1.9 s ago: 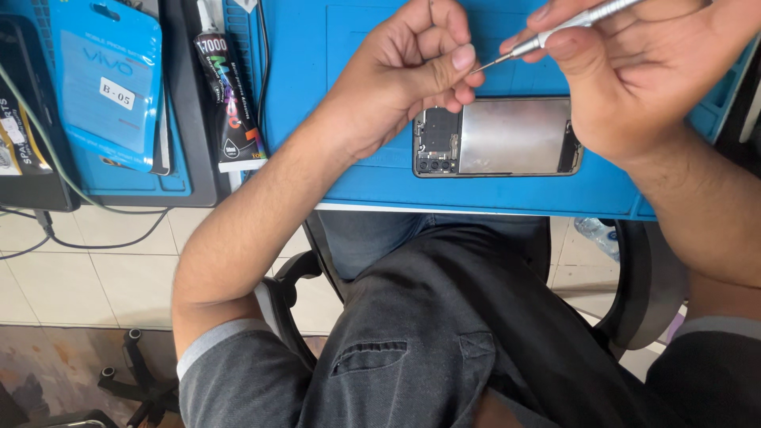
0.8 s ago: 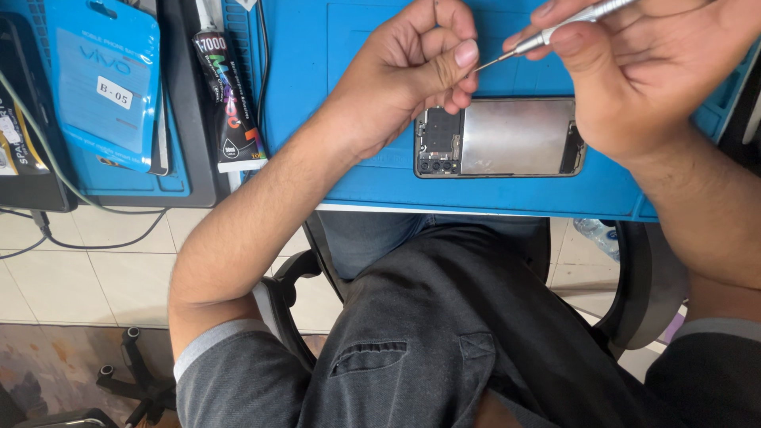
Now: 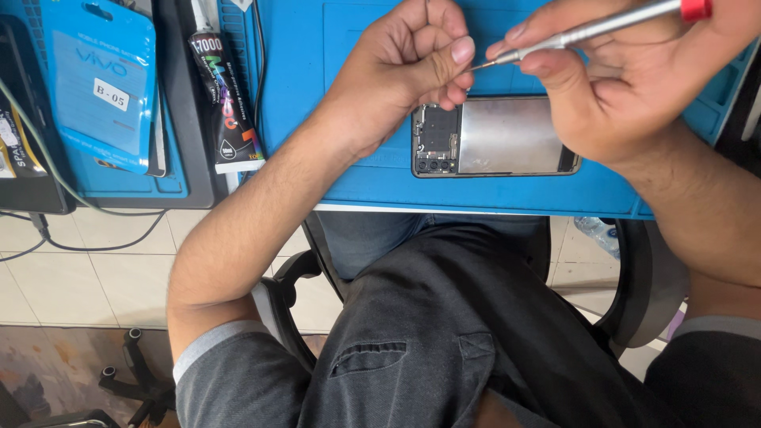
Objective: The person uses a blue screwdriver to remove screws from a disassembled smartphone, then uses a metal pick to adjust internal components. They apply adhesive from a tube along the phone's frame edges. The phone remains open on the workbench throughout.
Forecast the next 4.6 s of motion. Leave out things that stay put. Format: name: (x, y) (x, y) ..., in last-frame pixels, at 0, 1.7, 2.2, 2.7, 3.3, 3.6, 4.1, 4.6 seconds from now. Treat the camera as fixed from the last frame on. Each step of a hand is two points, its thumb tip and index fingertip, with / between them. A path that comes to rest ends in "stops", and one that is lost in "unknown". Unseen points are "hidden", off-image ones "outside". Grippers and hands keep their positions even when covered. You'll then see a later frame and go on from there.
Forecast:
silver precision screwdriver with red cap: (594, 31) hidden hidden (513, 25) (531, 40) (531, 42) (528, 41) (486, 64)
left hand: (465, 46)/(462, 47) (419, 14)/(413, 13) unknown

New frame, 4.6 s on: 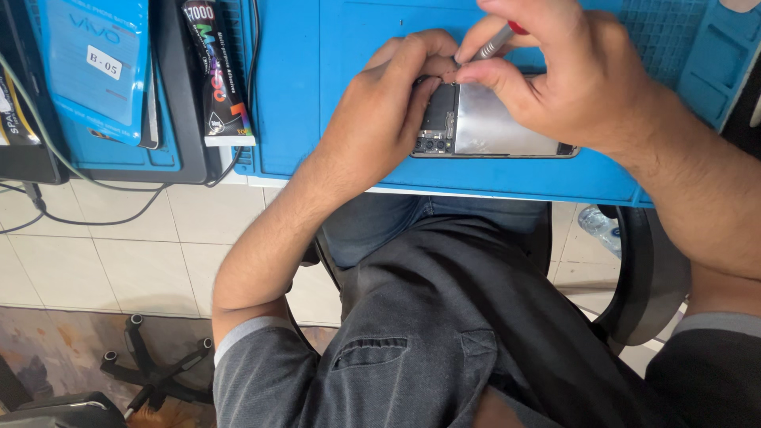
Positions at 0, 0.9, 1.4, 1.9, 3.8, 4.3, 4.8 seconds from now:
silver precision screwdriver with red cap: (495, 44) (476, 55) (477, 51) (505, 40) (445, 58) (426, 59) (439, 42)
left hand: (436, 83)/(446, 50) (394, 33)/(393, 16) (391, 53)/(372, 26) (409, 93)/(398, 69) unknown
right hand: (469, 67)/(501, 11) (470, 73)/(482, 39) (467, 64)/(478, 37) (479, 45)/outside (465, 56)/(458, 37) (422, 65)/(429, 52) (424, 62)/(429, 35)

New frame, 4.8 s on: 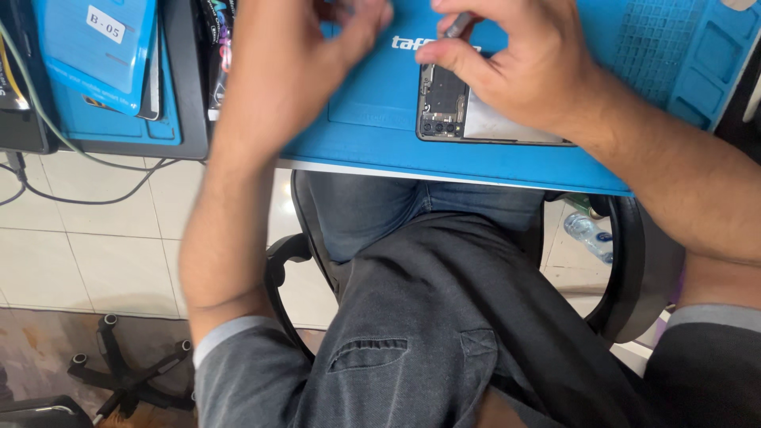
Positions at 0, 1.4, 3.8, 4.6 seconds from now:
silver precision screwdriver with red cap: (458, 26) (489, 25) outside (543, 48)
left hand: (387, 26)/(371, 7) (418, 92)/(397, 49) (427, 2)/outside (440, 95)/(421, 55)
right hand: (440, 46)/(450, 16) (478, 38)/outside outside (491, 62)/outside

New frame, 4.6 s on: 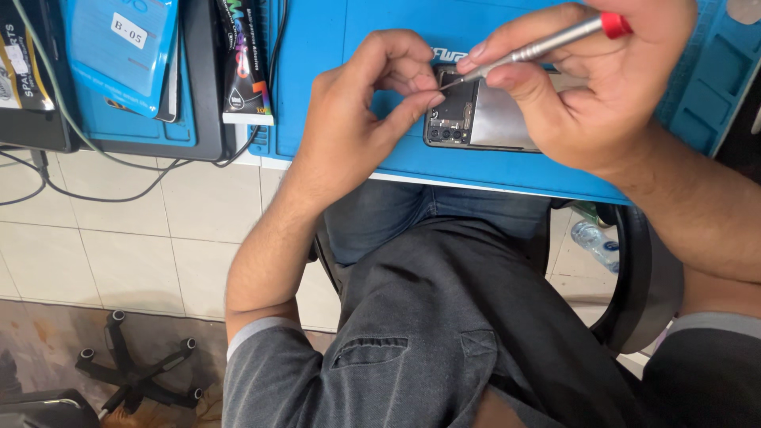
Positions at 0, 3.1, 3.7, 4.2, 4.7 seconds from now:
silver precision screwdriver with red cap: (537, 50) hidden (572, 44) (551, 65) (489, 122)
left hand: (441, 97)/(423, 57) (415, 10)/outside (440, 99)/(434, 62) (445, 101)/(431, 69) (455, 141)/(475, 98)
right hand: (490, 65)/outside (436, 135)/(422, 125) (538, 56)/outside (522, 73)/(586, 15) (478, 135)/(497, 95)

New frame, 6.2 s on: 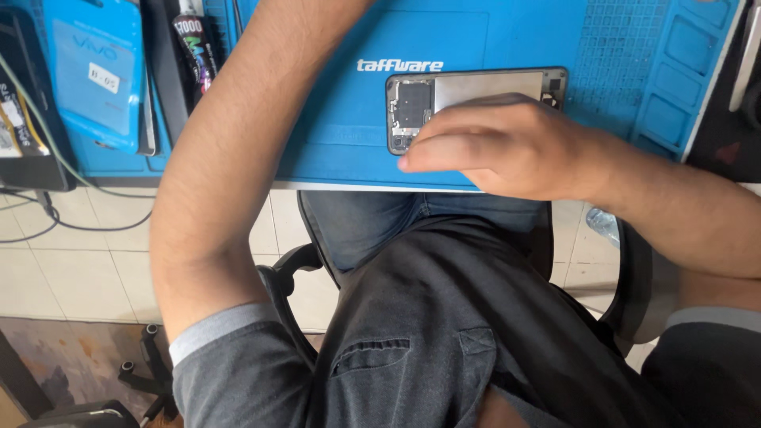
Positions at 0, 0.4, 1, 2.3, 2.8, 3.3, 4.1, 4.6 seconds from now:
silver precision screwdriver with red cap: hidden (599, 30) (624, 30) (572, 57) (563, 63) (574, 53) (613, 30) (615, 36)
right hand: (428, 165)/(401, 159) (552, 73)/(573, 33) (621, 62)/(648, 44) (557, 70)/(594, 35) (554, 73)/(574, 44) (567, 52)/(579, 39) (603, 42)/(618, 34) (584, 57)/(600, 51)

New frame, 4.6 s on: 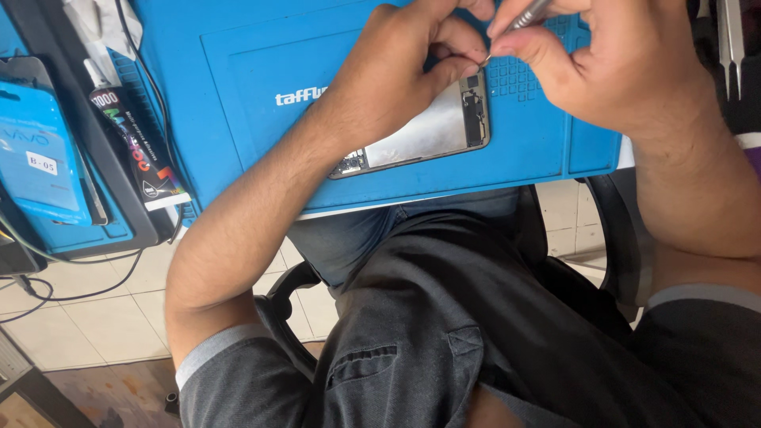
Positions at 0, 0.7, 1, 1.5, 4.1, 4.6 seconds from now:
silver precision screwdriver with red cap: (529, 14) (532, 19) (535, 18) (523, 26) (496, 68) (514, 51)
left hand: (470, 62)/(479, 9) (484, 64)/(481, 18) (488, 69)/(491, 16) (477, 66)/(490, 31) unknown
right hand: (503, 42)/(517, 33) (523, 39)/(537, 28) (517, 44)/(527, 32) (514, 59)/(531, 34) (483, 92)/(514, 49) (485, 65)/(512, 27)

